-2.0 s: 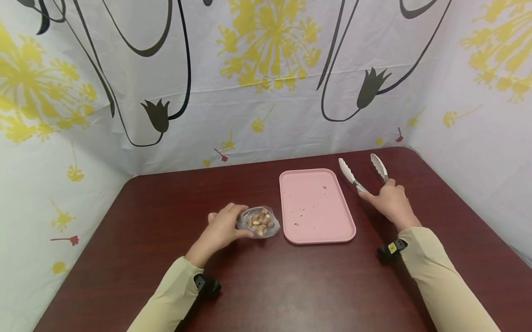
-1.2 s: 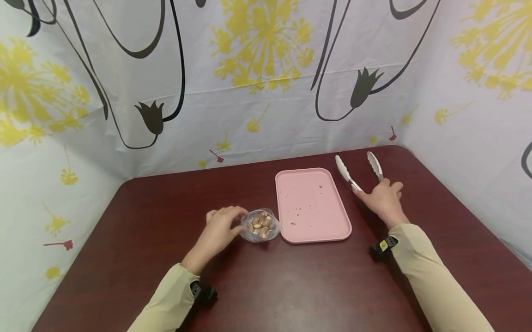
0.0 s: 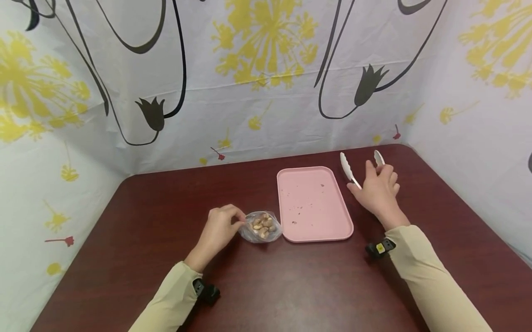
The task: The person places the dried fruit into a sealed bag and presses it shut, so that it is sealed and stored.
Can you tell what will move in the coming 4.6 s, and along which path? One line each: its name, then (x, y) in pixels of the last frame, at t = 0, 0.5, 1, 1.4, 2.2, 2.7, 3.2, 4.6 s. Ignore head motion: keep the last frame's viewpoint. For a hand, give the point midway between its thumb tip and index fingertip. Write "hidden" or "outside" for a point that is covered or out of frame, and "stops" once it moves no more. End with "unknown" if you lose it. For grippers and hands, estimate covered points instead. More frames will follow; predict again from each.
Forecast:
clear zip bag of dried fruit: (261, 226) (261, 223) (260, 221) (261, 220) (267, 204) (277, 190) (282, 184) (288, 186)
left hand: (250, 222) (249, 220) (247, 217) (248, 215) (252, 202) (255, 201) (266, 199) (267, 204)
right hand: (363, 175) (320, 204) (293, 220) (288, 220) (296, 198) (310, 184) (317, 180) (322, 174)

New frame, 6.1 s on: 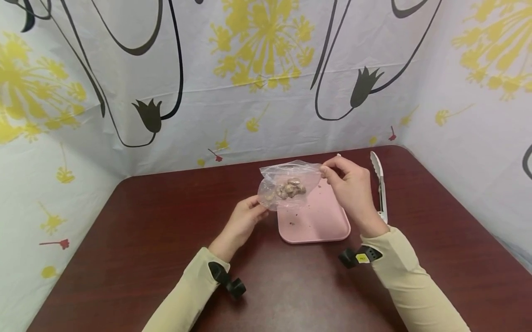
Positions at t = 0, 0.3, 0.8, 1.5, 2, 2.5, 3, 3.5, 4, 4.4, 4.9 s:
clear zip bag of dried fruit: (288, 184) (290, 184) (290, 183) (293, 186) (290, 186) (289, 188) (290, 190) (282, 187) (276, 169) (277, 164) (279, 163)
left hand: (276, 202) (275, 205) (277, 200) (272, 209) (268, 210) (265, 182) (268, 176) (260, 165) (250, 149) stops
right hand: (326, 168) (329, 167) (329, 166) (329, 161) (323, 160) (321, 165) (321, 167) (318, 171) (302, 193) (297, 188) (300, 179)

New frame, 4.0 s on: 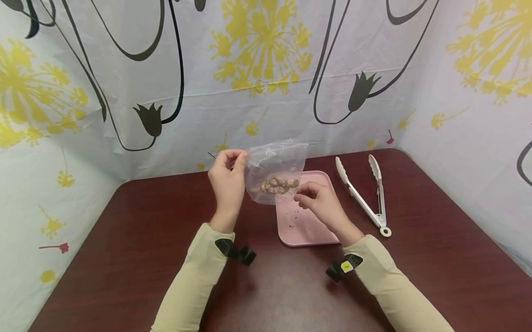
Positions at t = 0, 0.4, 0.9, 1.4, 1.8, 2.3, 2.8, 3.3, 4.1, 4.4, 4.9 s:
left hand: (250, 152) (249, 148) (250, 150) (251, 151) (251, 152) (250, 152) (246, 150) (243, 150) stops
right hand: (301, 195) (296, 191) (299, 182) (307, 178) (300, 186) (305, 197) (304, 196) (302, 196) (306, 195) (308, 197) (309, 201)

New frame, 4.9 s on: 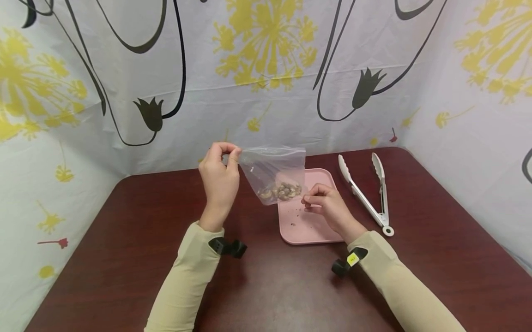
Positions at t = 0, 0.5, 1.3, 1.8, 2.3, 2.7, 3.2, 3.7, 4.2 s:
clear zip bag of dried fruit: (275, 174) (275, 177) (276, 183) (286, 172) (291, 163) (290, 164) (295, 166) (292, 170) (288, 170)
left hand: (243, 148) (249, 149) (253, 155) (260, 178) (282, 190) (282, 190) (279, 196) (271, 201) (268, 192)
right hand: (312, 199) (312, 188) (308, 165) (315, 153) (319, 144) (322, 143) (328, 141) (328, 143) (323, 145)

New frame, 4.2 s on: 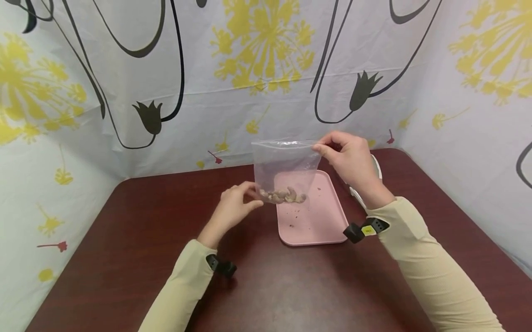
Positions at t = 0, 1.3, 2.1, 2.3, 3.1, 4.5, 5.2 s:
clear zip bag of dried fruit: (285, 172) (285, 169) (286, 172) (286, 172) (287, 173) (287, 189) (283, 190)
left hand: (266, 194) (270, 145) (267, 145) (269, 146) (268, 150) (274, 165) (269, 165)
right hand: (320, 147) (316, 192) (318, 190) (317, 182) (318, 179) (321, 167) (311, 168)

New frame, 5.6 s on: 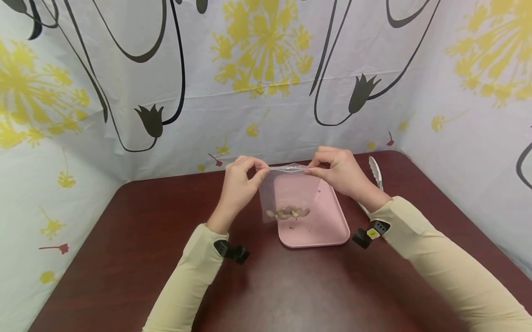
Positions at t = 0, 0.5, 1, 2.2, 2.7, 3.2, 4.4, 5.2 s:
clear zip bag of dried fruit: (288, 193) (287, 196) (287, 194) (285, 193) (277, 189) (279, 189) (279, 184) (265, 191)
left hand: (274, 169) (280, 170) (282, 170) (287, 168) (271, 163) (268, 164) (275, 211) (255, 219)
right hand: (312, 173) (305, 172) (299, 170) (289, 168) (285, 161) (288, 160) (291, 155) (278, 157)

